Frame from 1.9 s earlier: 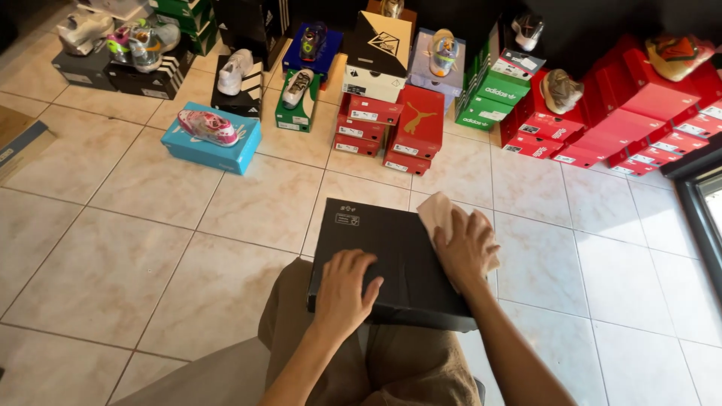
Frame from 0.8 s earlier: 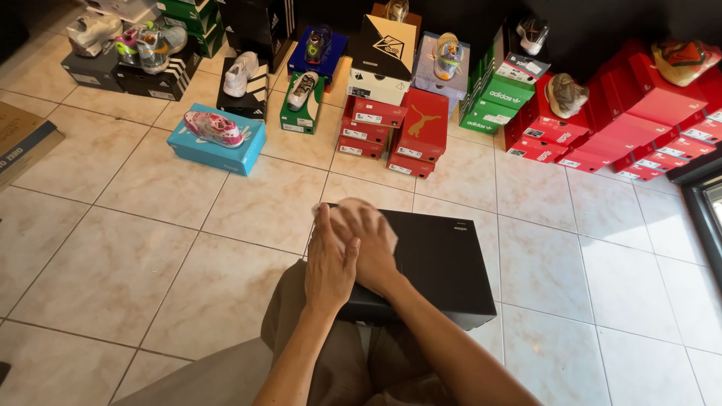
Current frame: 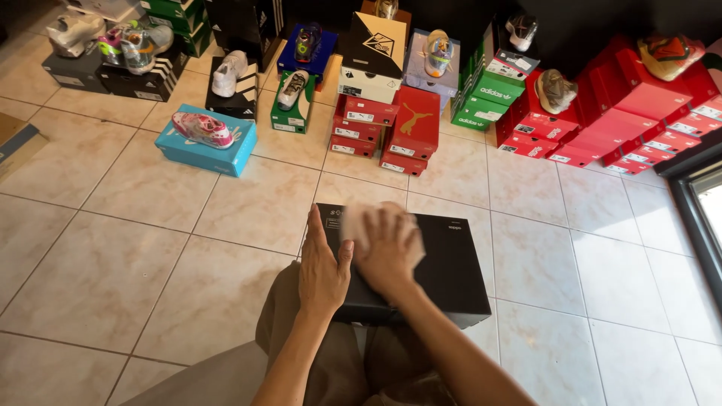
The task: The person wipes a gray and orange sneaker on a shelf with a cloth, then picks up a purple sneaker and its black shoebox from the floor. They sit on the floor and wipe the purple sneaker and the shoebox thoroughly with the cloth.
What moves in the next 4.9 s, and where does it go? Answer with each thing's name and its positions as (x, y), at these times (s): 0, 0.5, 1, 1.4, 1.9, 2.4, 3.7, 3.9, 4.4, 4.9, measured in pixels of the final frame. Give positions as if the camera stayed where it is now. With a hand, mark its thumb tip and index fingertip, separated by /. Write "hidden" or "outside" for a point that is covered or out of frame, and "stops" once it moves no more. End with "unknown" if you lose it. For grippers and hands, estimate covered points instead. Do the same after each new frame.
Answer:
black shoebox with white stripes: (400, 264) (394, 266) (399, 265) (391, 264) (389, 271) (386, 268) (390, 266) (383, 274) (386, 272) (386, 267)
beige cloth: (379, 231) (418, 230) (352, 232) (451, 241) (481, 256) (406, 226) (306, 265) (395, 226) (457, 221) (552, 235)
left hand: (351, 240)/(315, 206) (351, 240)/(313, 207) (336, 238)/(297, 210) (324, 241)/(283, 222) (311, 279)/(291, 223) (313, 333)/(285, 240) (318, 337)/(297, 281) (319, 337)/(277, 245) (383, 316)/(385, 220) (364, 327)/(393, 265)
right hand: (359, 245)/(368, 216) (405, 238)/(419, 214) (335, 270)/(330, 233) (433, 243)/(467, 225) (481, 258)/(499, 238) (404, 233)/(409, 199) (310, 290)/(294, 247) (382, 245)/(383, 210) (463, 233)/(467, 208) (576, 217)/(551, 235)

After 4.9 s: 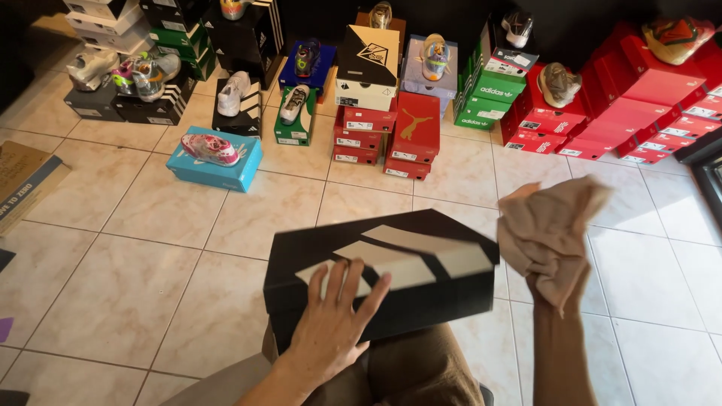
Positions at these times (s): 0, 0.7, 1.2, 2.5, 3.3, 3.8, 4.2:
black shoebox with white stripes: (381, 276) (364, 276) (376, 273) (368, 276) (381, 273) (372, 282) (385, 279)
beige cloth: (549, 235) (399, 244) (292, 270) (398, 233) (279, 281) (416, 237) (313, 277)
left hand: (364, 337)/(385, 274) (296, 302)/(275, 278) (282, 306)/(284, 295) (284, 305)/(277, 283) (289, 311)/(296, 318) (283, 319)/(280, 292) (290, 322)/(284, 299)
right hand: (572, 214)/(549, 234) (392, 263)/(398, 233) (294, 290)/(283, 263) (391, 251)/(397, 224) (288, 297)/(273, 272) (397, 249)/(417, 224) (320, 305)/(304, 276)

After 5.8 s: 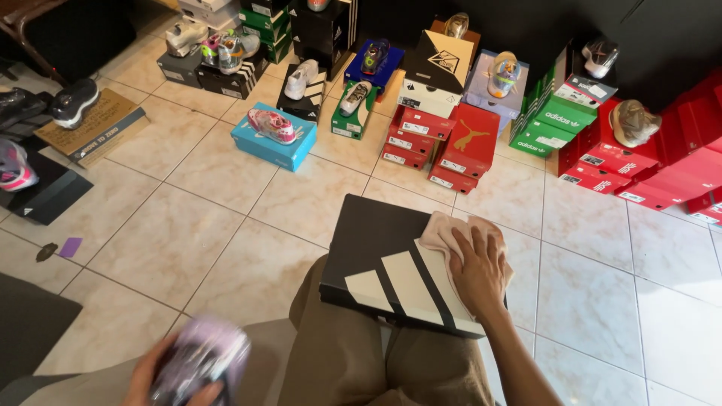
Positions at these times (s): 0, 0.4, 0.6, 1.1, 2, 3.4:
black shoebox with white stripes: (406, 268) (410, 270) (416, 271) (427, 268) stops
beige cloth: (457, 241) (496, 241) (522, 243) (498, 232) (400, 220) (474, 233)
purple sneaker: (201, 363) (407, 237) (416, 248) (393, 230) (448, 245) (428, 245)
left hand: (242, 371)/(196, 308) (468, 270)/(475, 230) (482, 268)/(474, 225) (430, 262)/(423, 192) (390, 259)/(371, 220) (394, 317)/(393, 333)
right hand: (453, 254)/(454, 232) (506, 240)/(512, 222) (533, 250)/(538, 236) (505, 236)/(510, 222) (392, 217)/(400, 214) (478, 259)/(474, 217)

